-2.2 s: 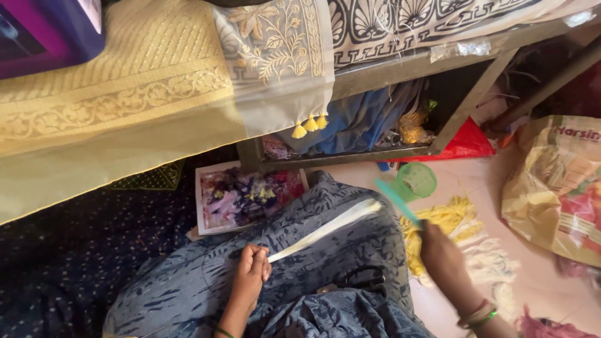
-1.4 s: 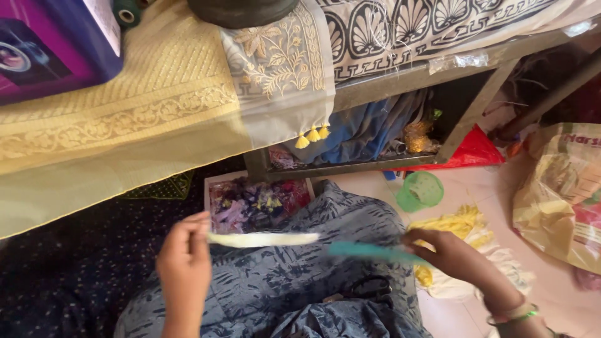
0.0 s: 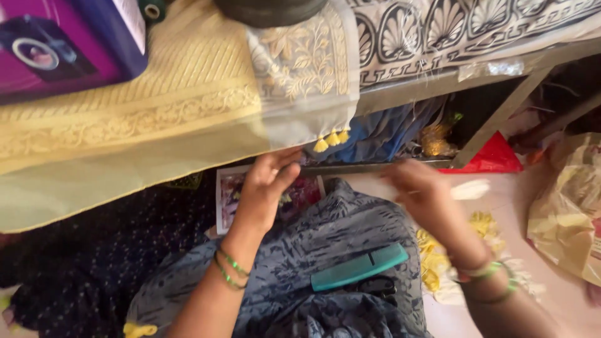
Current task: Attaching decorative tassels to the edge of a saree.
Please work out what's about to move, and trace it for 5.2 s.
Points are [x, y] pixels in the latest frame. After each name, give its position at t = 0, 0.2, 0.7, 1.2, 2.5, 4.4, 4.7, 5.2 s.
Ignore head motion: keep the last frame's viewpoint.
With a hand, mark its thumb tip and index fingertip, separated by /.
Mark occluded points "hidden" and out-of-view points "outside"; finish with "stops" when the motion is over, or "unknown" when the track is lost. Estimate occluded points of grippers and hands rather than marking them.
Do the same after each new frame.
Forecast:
cream thread bundle: [357, 204] [347, 201] [314, 193] [325, 197] [310, 178] [452, 133] [375, 226] [299, 205]
yellow and grey embroidered saree: [193, 117] [187, 116] [166, 122] [171, 122] [183, 121] [186, 116] [190, 120] [173, 122]
left hand: [298, 172]/[296, 150] [299, 158]/[308, 156] [298, 171]/[300, 164] [306, 173]/[305, 162] [309, 151]/[325, 163] [311, 162]/[312, 153] [305, 161]/[308, 150] [302, 165]/[312, 167]
right hand: [395, 180]/[385, 175] [340, 180]/[336, 177] [317, 172]/[313, 172] [324, 171]/[323, 168] [332, 150]/[335, 148] unknown

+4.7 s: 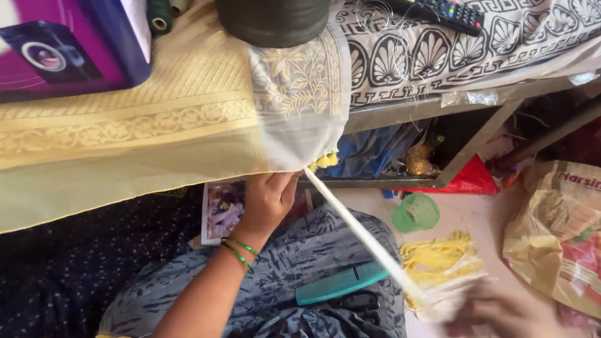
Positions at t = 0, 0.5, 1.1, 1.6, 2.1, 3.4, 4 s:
teal plastic comb: [342, 283] [342, 283] [342, 283] [347, 286] [348, 277] [356, 205] [310, 293]
cream thread bundle: [364, 237] [291, 213] [300, 206] [295, 195] [297, 199] [299, 197] [306, 208]
yellow and grey embroidered saree: [186, 124] [167, 124] [173, 123] [181, 123] [178, 119] [171, 121] [183, 132]
left hand: [299, 170]/[303, 160] [295, 174]/[305, 175] [295, 172]/[301, 171] [305, 167]/[310, 160] [304, 164]/[309, 162] [302, 165]/[308, 166] [309, 198]/[317, 202]
right hand: [464, 312]/[453, 318] [325, 211]/[319, 205] [304, 176]/[297, 177] [327, 291]/[323, 284] [336, 292]/[324, 283] [328, 227]/[313, 219] [317, 171]/[309, 180]

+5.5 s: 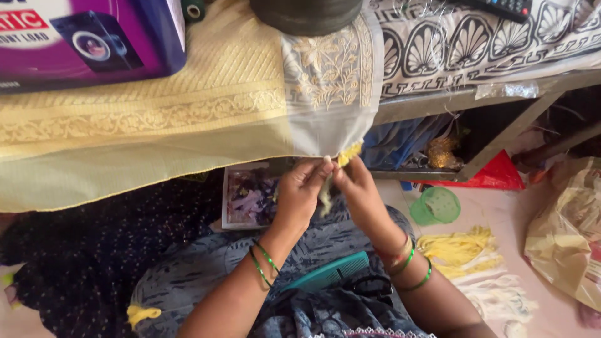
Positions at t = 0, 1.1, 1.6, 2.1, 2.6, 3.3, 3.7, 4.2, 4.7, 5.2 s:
cream thread bundle: [326, 189] [347, 187] [322, 182] [325, 186] [324, 193] [333, 179] [321, 190] [324, 197] [315, 197] [328, 157]
yellow and grey embroidered saree: [207, 113] [206, 108] [207, 106] [210, 106] [204, 99] [205, 102] [207, 100] [226, 104] [224, 95] [217, 95]
left hand: [328, 166]/[334, 166] [328, 160]/[335, 160] [329, 158]/[335, 156] [334, 158]/[340, 161] [328, 154]/[339, 160] [332, 159]/[341, 162] [325, 156]/[336, 158] [338, 160]/[346, 164] [338, 156]/[339, 163] [330, 160]/[336, 161]
right hand: [334, 167]/[329, 161] [357, 178]/[354, 181] unknown

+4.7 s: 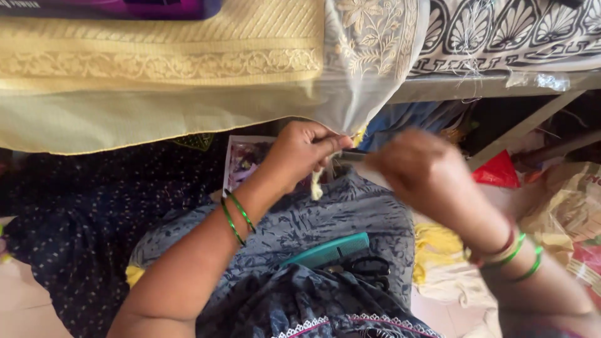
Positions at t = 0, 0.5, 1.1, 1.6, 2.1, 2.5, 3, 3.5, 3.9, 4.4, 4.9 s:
cream thread bundle: [317, 178] [333, 140] [322, 166] [327, 158] [331, 150] [311, 171] [319, 148] [324, 142] [328, 146] [318, 166] [330, 165]
yellow and grey embroidered saree: [233, 64] [226, 63] [222, 63] [226, 63] [223, 64] [218, 67] [217, 68] [224, 70] [221, 70] [219, 72] [219, 75]
left hand: [345, 139]/[345, 146] [336, 143]/[341, 144] [334, 140]/[335, 141] [334, 142]/[334, 140] [328, 140]/[326, 134] [327, 141]/[330, 141] [323, 143]/[322, 141] [331, 142]/[326, 134] [331, 143]/[327, 139] [320, 136]/[316, 141] [332, 149]/[326, 147]
right hand: [380, 167]/[373, 164] [332, 135]/[319, 127] [337, 130]/[338, 121] [370, 160]/[357, 155] [328, 125]/[330, 119] [346, 142]/[344, 133] [358, 162]/[341, 152] [335, 129]/[333, 121] [345, 139]/[343, 139] [339, 139]/[338, 143] [340, 143]/[342, 140]

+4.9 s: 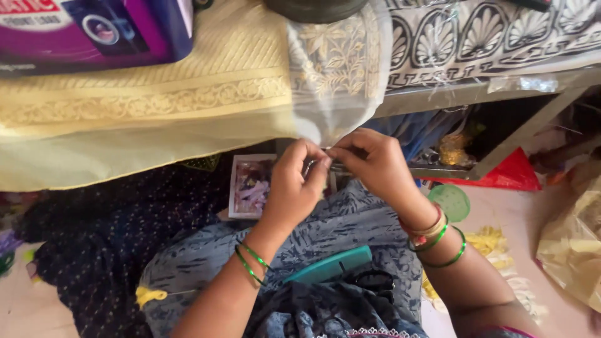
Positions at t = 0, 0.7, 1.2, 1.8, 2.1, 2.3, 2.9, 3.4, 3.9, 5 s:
cream thread bundle: [326, 176] [328, 166] [322, 182] [326, 161] [329, 158] [315, 172] [326, 169] [320, 174] [322, 174] [314, 176]
left hand: [326, 159]/[320, 158] [333, 161]/[331, 155] [323, 158]/[320, 159] [329, 162]/[327, 160] [327, 168]/[327, 165] [332, 172]/[330, 165] [317, 158]/[321, 149] [313, 148]/[307, 151] [326, 152]/[328, 148] [321, 155]/[318, 153]
right hand: [335, 153]/[337, 149] [352, 162]/[340, 155] [338, 164]/[324, 156] [340, 161]/[339, 151] [338, 136]/[339, 132] [342, 152]/[344, 148] [351, 154]/[348, 146] [358, 161]/[337, 152] [347, 153]/[341, 146] [338, 160]/[332, 149]

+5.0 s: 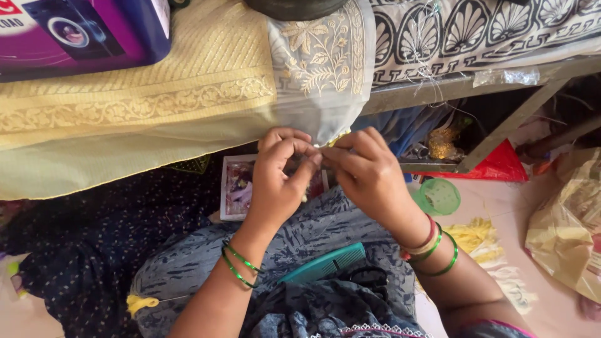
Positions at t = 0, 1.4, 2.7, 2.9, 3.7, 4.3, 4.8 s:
cream thread bundle: [308, 178] [311, 180] [307, 177] [310, 177] [315, 163] [316, 169] [311, 165]
left hand: [315, 157]/[312, 155] [303, 150]/[298, 151] [307, 152]/[306, 154] [305, 152]/[302, 153] [310, 154]/[307, 154] [307, 150]/[303, 150] [303, 145]/[298, 146]
right hand: [332, 161]/[325, 151] [349, 144]/[349, 142] [328, 154]/[324, 145] [350, 154]/[350, 151] [332, 156]/[332, 139] [343, 155]/[337, 153] [343, 160]/[332, 152]

